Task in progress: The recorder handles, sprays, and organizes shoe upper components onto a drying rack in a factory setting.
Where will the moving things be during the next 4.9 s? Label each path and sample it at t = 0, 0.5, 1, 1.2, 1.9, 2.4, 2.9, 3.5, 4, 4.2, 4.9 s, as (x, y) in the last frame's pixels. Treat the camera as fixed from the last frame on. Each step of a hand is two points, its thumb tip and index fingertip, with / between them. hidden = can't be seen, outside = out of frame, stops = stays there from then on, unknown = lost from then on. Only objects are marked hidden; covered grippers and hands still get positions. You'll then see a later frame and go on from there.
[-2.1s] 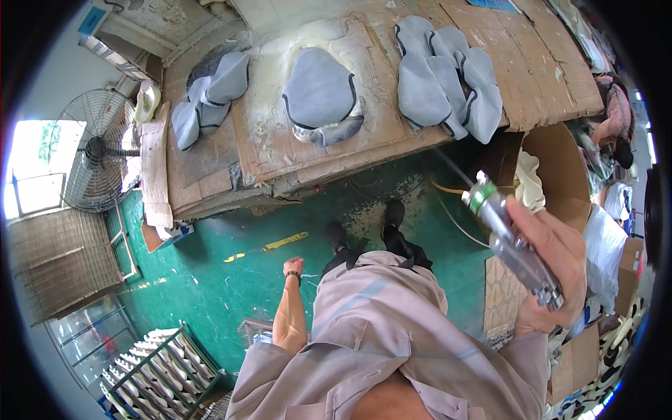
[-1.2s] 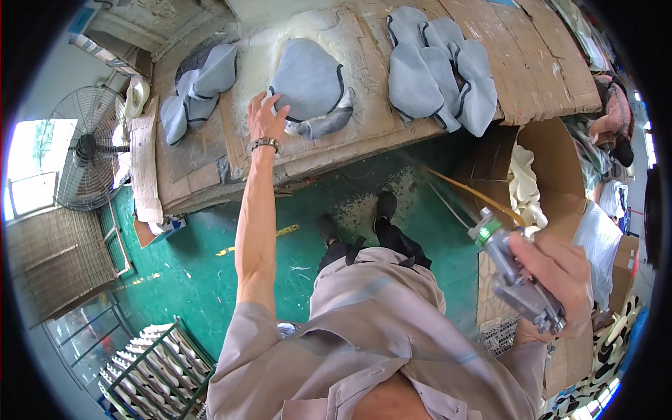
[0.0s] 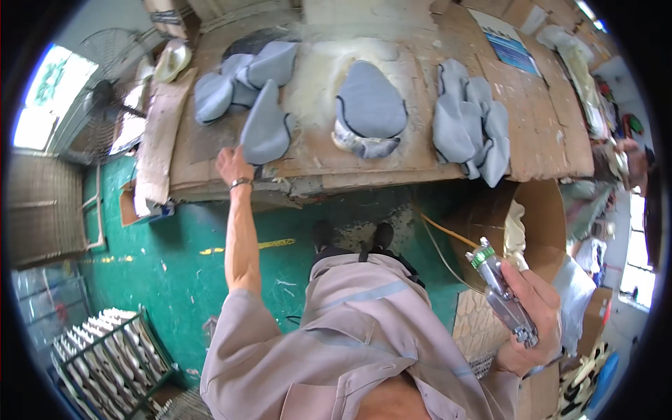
metal spray gun with green collar: (502, 292) (503, 280) (491, 270) (440, 290) (401, 357) (517, 308) (558, 253) (559, 233) (550, 241) (549, 248) (555, 269)
left hand: (242, 159)/(242, 147) (255, 198)/(249, 188) (289, 256)/(288, 252) (289, 255)/(289, 251) (297, 249)/(297, 246) (301, 268)/(301, 264) (318, 277)/(316, 274) (324, 247)/(321, 243) (321, 228)/(319, 221) (325, 174)/(321, 163) (344, 124)/(341, 115)
right hand: (503, 316)/(511, 262) (504, 304)/(513, 255) (485, 297)/(504, 227) (437, 306)/(456, 240) (401, 369)/(406, 329) (515, 326)/(526, 286) (553, 267)/(562, 229) (558, 248)/(559, 211) (544, 254)/(552, 214) (540, 269)/(549, 229) (558, 288)/(550, 263)

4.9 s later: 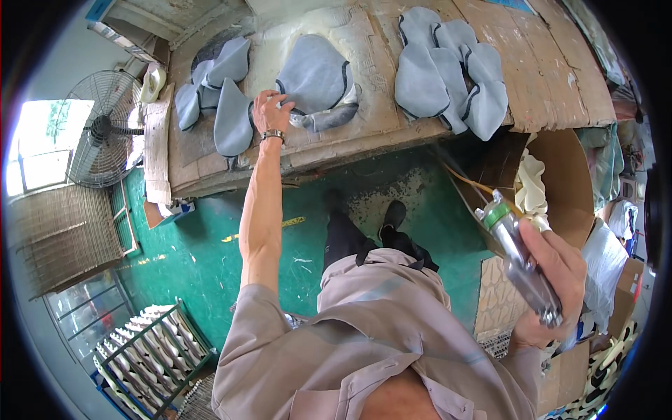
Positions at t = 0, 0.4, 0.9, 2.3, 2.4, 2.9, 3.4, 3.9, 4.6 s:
metal spray gun with green collar: (519, 258) (426, 279) (344, 269) (193, 305) (194, 308) (300, 328) (450, 282) (500, 223) (463, 251)
gray fabric shoe upper: (313, 73) (275, 96) (218, 146) stops
left hand: (291, 105)/(285, 98) (227, 105)/(221, 100) (211, 174)/(204, 166) (286, 213)/(287, 205) (287, 213)/(289, 205) (290, 242)/(293, 236) (298, 234)/(300, 227) (295, 229)/(298, 222) (288, 152)/(283, 142)
right hand: (520, 292)/(514, 247) (425, 296)/(435, 238) (353, 287)/(339, 218) (209, 315)/(176, 273) (213, 318)/(174, 276) (313, 350)/(294, 301) (445, 316)/(458, 254) (506, 271)/(500, 191) (468, 270)/(473, 207)

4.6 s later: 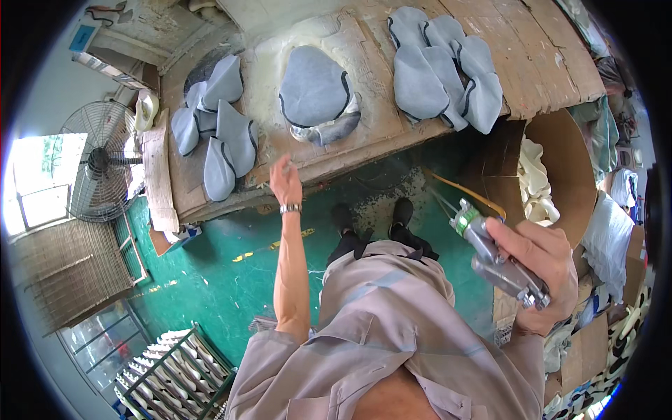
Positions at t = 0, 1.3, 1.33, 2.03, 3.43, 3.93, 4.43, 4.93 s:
metal spray gun with green collar: (497, 255) (376, 284) (360, 281) (242, 176) hidden hidden hidden hidden
gray fabric shoe upper: (314, 87) (161, 156) (162, 162) (189, 194) (190, 222) (190, 222) hidden hidden
left hand: (294, 167)/(288, 156) (180, 178)/(175, 175) (174, 200)/(172, 196) (194, 218)/(191, 226) (321, 344)/(323, 342) (314, 345)/(318, 343) outside outside
right hand: (501, 270)/(504, 214) (393, 311)/(372, 254) (375, 305)/(352, 246) (245, 205)/(235, 161) (242, 272)/(240, 263) (258, 283)/(260, 280) (233, 392)/(228, 395) outside

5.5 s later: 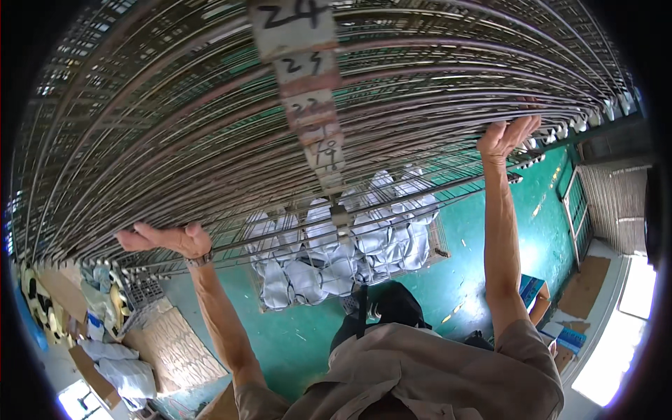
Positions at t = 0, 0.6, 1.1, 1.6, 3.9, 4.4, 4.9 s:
wire drying rack loaded with uppers: (331, 173) (338, 179) (341, 186) (325, 184) (314, 9) stops
left hand: (195, 227)/(133, 220) (199, 216)/(133, 210) (201, 197)/(142, 192) (195, 236)/(139, 228) (181, 262)/(182, 256) (222, 204)/(223, 203) (325, 251)/(325, 243)
right hand: (501, 116)/(519, 93) (507, 116)/(515, 91) (497, 102)/(504, 102) (505, 111)/(524, 93) (282, 381)/(279, 384) (267, 349)/(271, 345) (385, 344)/(385, 341)

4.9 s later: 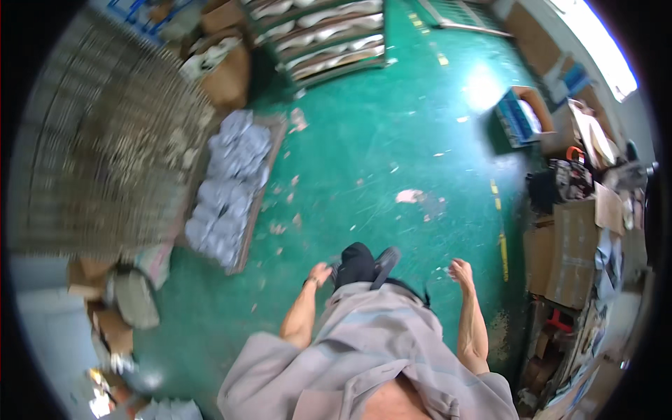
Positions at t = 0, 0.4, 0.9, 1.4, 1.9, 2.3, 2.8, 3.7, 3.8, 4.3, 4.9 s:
empty wire drying rack: (462, 13) (462, 13) (462, 13) (462, 13) (462, 13) (462, 13) outside outside outside outside outside
left hand: (332, 265)/(327, 261) (356, 195)/(356, 198) (408, 59)/(405, 61) (415, 54)/(407, 57) (405, 3)/(405, 9) (401, 4)/(401, 8) (436, 7)/(443, 13) outside outside outside outside
right hand: (455, 261)/(454, 259) (480, 187)/(477, 192) (521, 210)/(519, 213) (495, 45)/(494, 49) outside outside outside outside outside outside outside

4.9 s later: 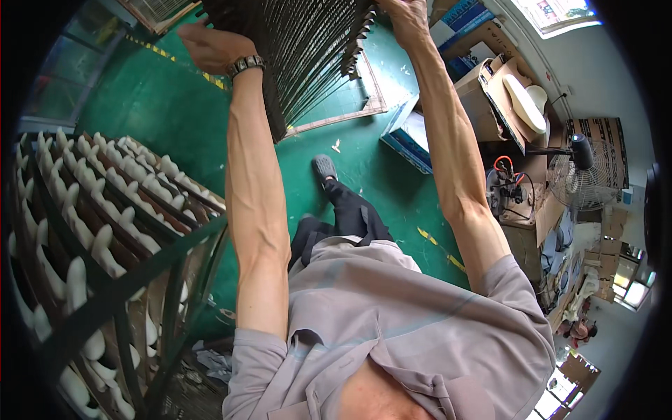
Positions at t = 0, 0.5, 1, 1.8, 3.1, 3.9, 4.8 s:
empty wire drying rack: (304, 58) (315, 181) (362, 281) (379, 390) outside outside outside
left hand: (177, 34)/(211, 25) (155, 224)/(177, 163) (237, 356)/(234, 298) outside/(342, 407) outside outside outside
right hand: outside (381, 106)/(382, 84) (403, 238)/(413, 216) (433, 377)/(443, 358) (467, 414)/(473, 407) outside outside

